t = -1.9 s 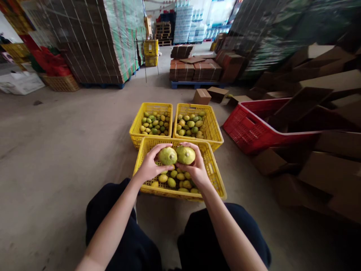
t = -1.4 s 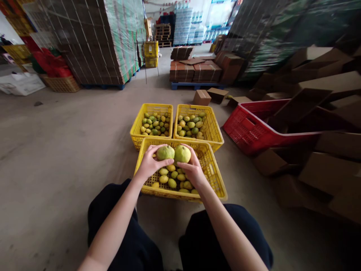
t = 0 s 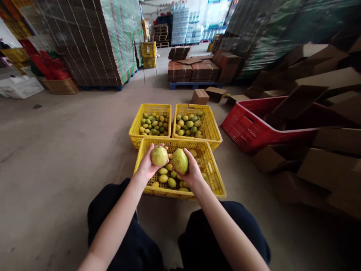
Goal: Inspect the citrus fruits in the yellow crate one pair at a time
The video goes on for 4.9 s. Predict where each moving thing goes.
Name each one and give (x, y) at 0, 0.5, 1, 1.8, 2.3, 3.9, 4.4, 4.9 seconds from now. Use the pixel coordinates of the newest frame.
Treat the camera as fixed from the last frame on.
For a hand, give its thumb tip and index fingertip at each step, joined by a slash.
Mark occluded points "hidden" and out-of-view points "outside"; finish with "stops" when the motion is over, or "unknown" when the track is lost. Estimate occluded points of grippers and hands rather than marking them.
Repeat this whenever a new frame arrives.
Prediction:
large yellow-green lemon: (180, 161) (180, 161) (177, 161) (181, 156) (178, 154) (196, 182) (188, 187) (183, 115)
left hand: (155, 143)/(163, 146) (155, 145)/(160, 146) (153, 145)/(163, 149) (152, 143)/(163, 142) (151, 147)/(155, 141) (147, 199)/(145, 191) (145, 187)/(146, 181) (145, 192)/(145, 184)
right hand: (183, 149)/(180, 153) (183, 147)/(176, 152) (179, 157)/(175, 152) (187, 144)/(178, 144) (184, 145)/(179, 139) (194, 171)/(191, 170) (188, 171)/(191, 173) (193, 153)/(192, 154)

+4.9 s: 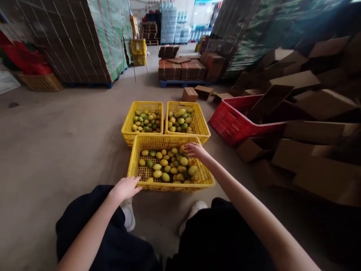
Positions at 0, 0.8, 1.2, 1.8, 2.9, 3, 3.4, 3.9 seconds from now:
pale yellow lemon: hidden hidden (144, 160) (138, 157) (146, 160) (148, 158) (153, 147) (160, 144)
dark green lemon: hidden hidden hidden hidden (174, 153) (177, 153) (183, 152) (179, 145)
left hand: (141, 187)/(140, 179) (153, 156)/(155, 156) (142, 151)/(145, 149) (133, 150)/(138, 147) (143, 153)/(148, 150) (144, 152)/(150, 148) (146, 137)/(156, 138) (168, 153)/(159, 137)
right hand: (185, 147)/(184, 148) (167, 170)/(162, 162) (168, 160)/(163, 153) (182, 178)/(184, 174) (176, 162)/(175, 145) (178, 162)/(178, 147) (177, 156)/(179, 145) (170, 149)/(176, 139)

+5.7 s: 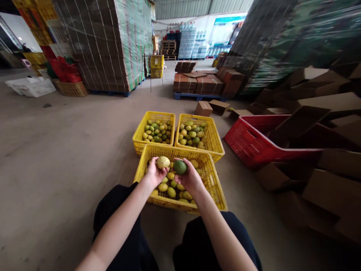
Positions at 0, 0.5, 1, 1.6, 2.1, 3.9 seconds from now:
pale yellow lemon: (163, 162) (164, 163) (165, 162) (164, 161) (159, 163) (162, 174)
left hand: (160, 158)/(165, 159) (160, 158)/(167, 160) (163, 156)/(168, 159) (163, 153)/(169, 158) (156, 150)/(162, 152) (161, 158)/(168, 160)
right hand: (182, 160)/(175, 159) (182, 160)/(177, 161) (176, 166)/(180, 163) (174, 166)/(179, 165) (169, 173)/(176, 161) (158, 179)/(159, 162)

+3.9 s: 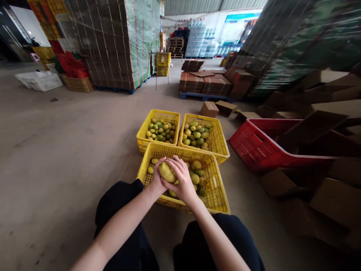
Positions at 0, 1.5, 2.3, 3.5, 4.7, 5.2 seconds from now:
pale yellow lemon: (167, 172) (183, 167) (182, 168) (187, 166) stops
left hand: (166, 157)/(173, 159) (174, 171)/(174, 160) (169, 172)/(171, 162) (168, 149)/(175, 159) (178, 163)/(174, 151) (175, 165)/(181, 156)
right hand: (162, 178)/(165, 161) (181, 173)/(181, 159) (179, 175)/(178, 161) (190, 158)/(181, 160) (179, 165)/(188, 157) (178, 168)/(187, 159)

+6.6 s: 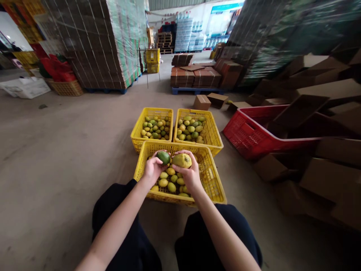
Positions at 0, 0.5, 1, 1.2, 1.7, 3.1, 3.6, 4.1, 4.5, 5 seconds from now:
pale yellow lemon: (182, 161) (179, 160) (176, 159) (177, 160) (177, 161) (171, 166) (172, 166) (171, 166) (177, 161) (176, 163)
dark green lemon: (162, 157) (157, 156) (157, 159) (157, 160) (159, 167) (155, 165) (155, 166) (155, 165) (156, 159) (159, 159)
left hand: (162, 162)/(164, 151) (155, 148)/(155, 151) (153, 150)/(156, 150) (155, 150)/(158, 152) (158, 153)/(164, 161) (151, 153)/(160, 160) (152, 153)/(160, 160) (152, 153)/(159, 159) (152, 152)/(154, 152) (156, 153)/(162, 154)
right hand: (173, 165)/(180, 154) (171, 165)/(179, 154) (175, 157)/(177, 154) (175, 157)/(176, 154) (173, 160)/(174, 155) (165, 174)/(168, 159) (165, 174)/(167, 160) (164, 174)/(167, 160) (176, 155)/(174, 155) (177, 157)/(174, 159)

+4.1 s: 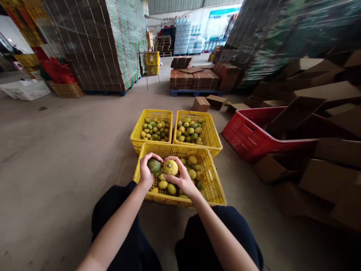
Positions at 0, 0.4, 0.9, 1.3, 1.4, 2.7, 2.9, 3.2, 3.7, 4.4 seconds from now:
pale yellow lemon: (170, 168) (176, 163) (175, 165) (180, 167) (182, 166) (182, 168) stops
dark green lemon: (155, 166) (156, 161) (159, 160) (160, 161) (160, 162) (154, 163) stops
left hand: (152, 154)/(159, 160) (152, 154)/(154, 153) (156, 155)/(162, 156) (162, 153)/(162, 152) (162, 155)/(161, 155) (152, 154)/(151, 156) (151, 157)/(153, 156) (151, 153)/(152, 155) (152, 153)/(153, 155) (154, 158)/(156, 156)
right hand: (164, 176)/(167, 161) (176, 156)/(173, 156) (177, 159)/(173, 161) (180, 156)/(177, 155) (183, 155)/(179, 155) (185, 161)/(183, 162) (182, 165)/(179, 163) stops

